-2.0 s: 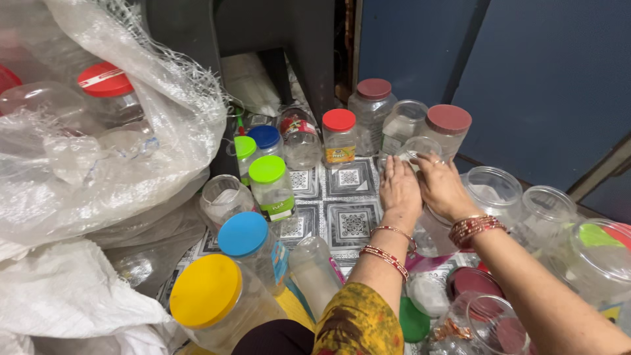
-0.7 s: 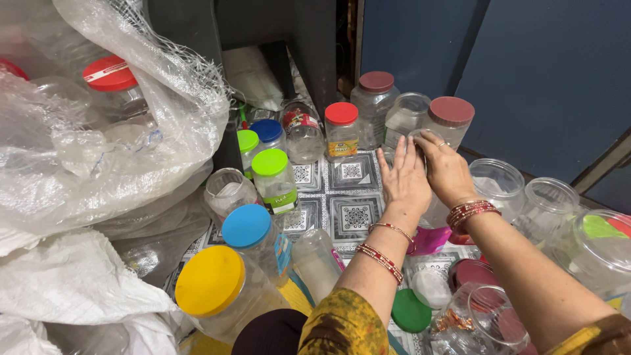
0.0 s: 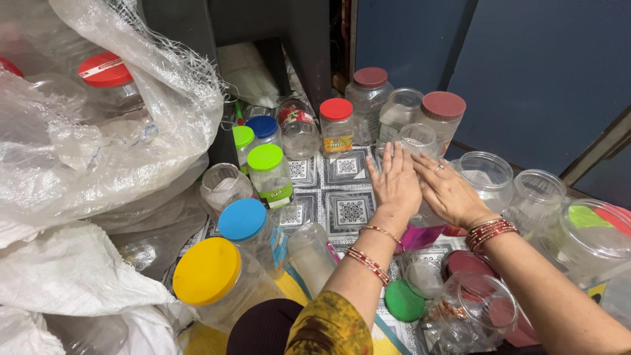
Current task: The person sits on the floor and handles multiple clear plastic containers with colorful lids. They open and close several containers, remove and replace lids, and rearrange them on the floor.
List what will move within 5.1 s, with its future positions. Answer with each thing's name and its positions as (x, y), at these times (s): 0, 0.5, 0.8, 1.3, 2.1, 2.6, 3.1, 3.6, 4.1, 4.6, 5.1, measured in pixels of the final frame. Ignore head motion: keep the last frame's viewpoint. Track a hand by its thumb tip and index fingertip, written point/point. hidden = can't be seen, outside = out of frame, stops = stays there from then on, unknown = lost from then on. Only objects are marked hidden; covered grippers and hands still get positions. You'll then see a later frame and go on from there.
left hand: (414, 179)/(403, 149) (392, 201)/(391, 168) (394, 210)/(393, 174) (394, 218)/(396, 179) (417, 231)/(416, 193) (416, 233)/(416, 196) (416, 238)/(419, 197) (414, 239)/(418, 198) (413, 238)/(419, 198) (412, 238)/(419, 198) (407, 235)/(418, 199)
right hand: (421, 186)/(412, 161) (403, 203)/(398, 175) (407, 198)/(401, 170) (415, 188)/(414, 160) (442, 233)/(441, 193) (442, 233)/(434, 203) (438, 233)/(432, 201) (436, 234)/(429, 210) (437, 233)/(433, 219) stops

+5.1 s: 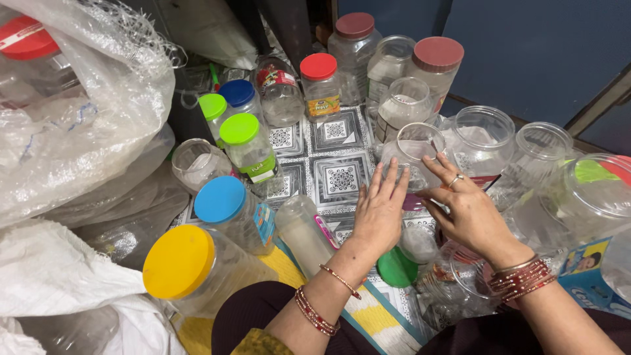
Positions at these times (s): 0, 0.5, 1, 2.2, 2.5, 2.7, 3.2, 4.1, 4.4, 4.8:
tall frosted plastic container with pink lid: (311, 240) (311, 240) (311, 240) (307, 238) (309, 228) (322, 211) (340, 176) (335, 184) (340, 179) (348, 173)
left hand: (395, 208)/(406, 169) (392, 209)/(405, 169) (389, 203)/(395, 161) (337, 190)/(349, 152) (338, 194)/(351, 156) (342, 194)/(354, 155) (351, 187)/(354, 151) (343, 189)/(353, 151) (351, 186)/(345, 138) (365, 209)/(343, 133)
right hand: (426, 207)/(420, 195) (425, 206)/(418, 196) (426, 212)/(415, 180) (330, 306)/(328, 242) (332, 291)/(332, 234) (335, 260)/(348, 218) (348, 225)/(351, 188) (345, 213)/(356, 158) (344, 209)/(350, 143) (348, 184)/(349, 134)

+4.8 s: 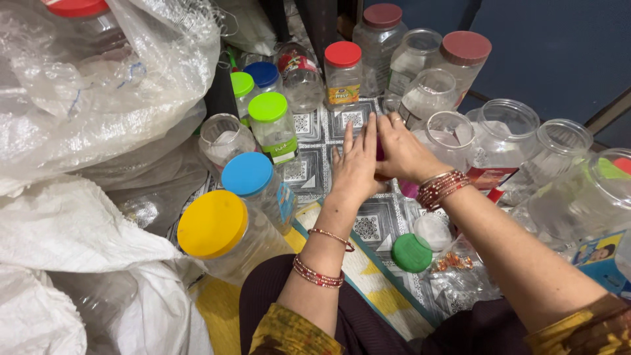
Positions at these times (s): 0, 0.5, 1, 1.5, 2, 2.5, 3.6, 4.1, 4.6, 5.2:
left hand: (386, 191)/(370, 114) (378, 180)/(366, 118) (390, 180)/(364, 124) (384, 174)/(344, 128) (393, 171)/(334, 141) (390, 173)/(333, 140) (395, 169)/(336, 142) (403, 172)/(345, 141) (402, 175)/(348, 147) (404, 170)/(353, 147)
right hand: (371, 166)/(376, 117) (374, 176)/(372, 125) (375, 167)/(376, 127) (370, 166)/(373, 120) (359, 159)/(379, 129) (357, 157)/(356, 125) (355, 161)/(363, 127) (359, 161)/(365, 126) (360, 165)/(364, 128) (361, 167)/(369, 120)

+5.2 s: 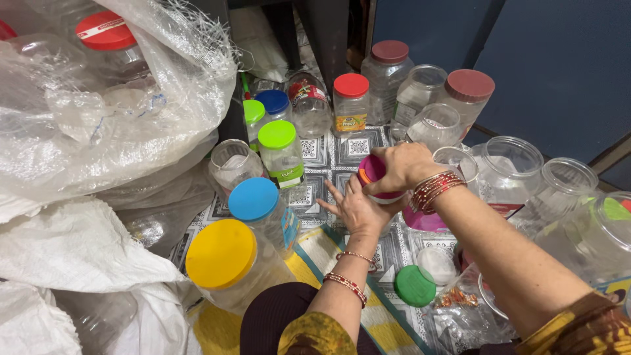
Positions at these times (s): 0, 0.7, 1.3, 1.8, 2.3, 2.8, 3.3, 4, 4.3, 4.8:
left hand: (410, 200)/(360, 174) (383, 192)/(358, 170) (381, 190)/(360, 170) (372, 184)/(360, 173) (376, 190)/(358, 175) (375, 187)/(360, 172) (373, 184)/(358, 172) (378, 183)/(356, 161) (372, 180)/(357, 165) (374, 181)/(358, 167)
right hand: (367, 195)/(376, 149) (369, 189)/(364, 164) (361, 182)/(362, 162) (360, 184)/(362, 166) (359, 188)/(360, 169) (359, 182)/(362, 164) (364, 185)/(361, 166) (371, 183)/(367, 156) (368, 184)/(365, 159) (371, 189)/(362, 165)

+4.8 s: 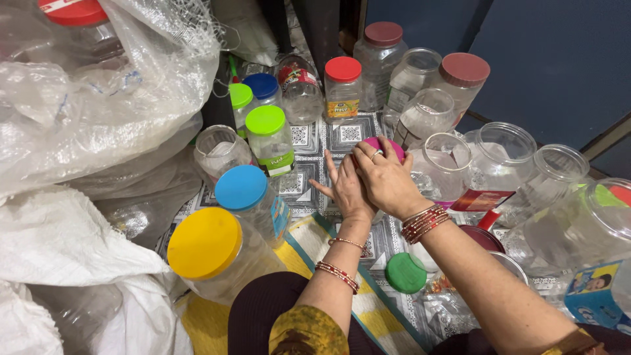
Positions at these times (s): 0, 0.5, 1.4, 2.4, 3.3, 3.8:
tall frosted plastic container with pink lid: (365, 176) (345, 185) (337, 186) (352, 150) (355, 137) (348, 126)
left hand: (367, 168)/(351, 154) (367, 178)/(367, 159) (365, 194)/(370, 162) (407, 165)/(415, 132) (404, 157)/(423, 128) (409, 152)/(435, 120)
right hand: (364, 176)/(355, 151) (377, 187)/(380, 158) (386, 204)/(376, 164) (424, 186)/(431, 133) (425, 182)/(442, 125) (416, 183)/(449, 101)

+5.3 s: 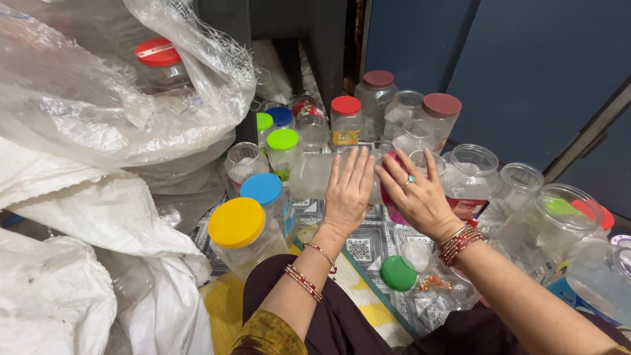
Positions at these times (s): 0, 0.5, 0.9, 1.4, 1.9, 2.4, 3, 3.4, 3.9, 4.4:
tall frosted plastic container with pink lid: (345, 178) (344, 186) (335, 185) (335, 187) (336, 188) (337, 188) (337, 183) (335, 184) (336, 187) (342, 192)
right hand: (393, 189)/(379, 165) (392, 202)/(375, 179) (390, 206)/(383, 162) (388, 206)/(379, 165) (386, 208)/(378, 166) (386, 209)/(375, 165) (388, 205)/(378, 164) (387, 205)/(383, 161) (386, 204)/(377, 161) (389, 212)/(375, 167)

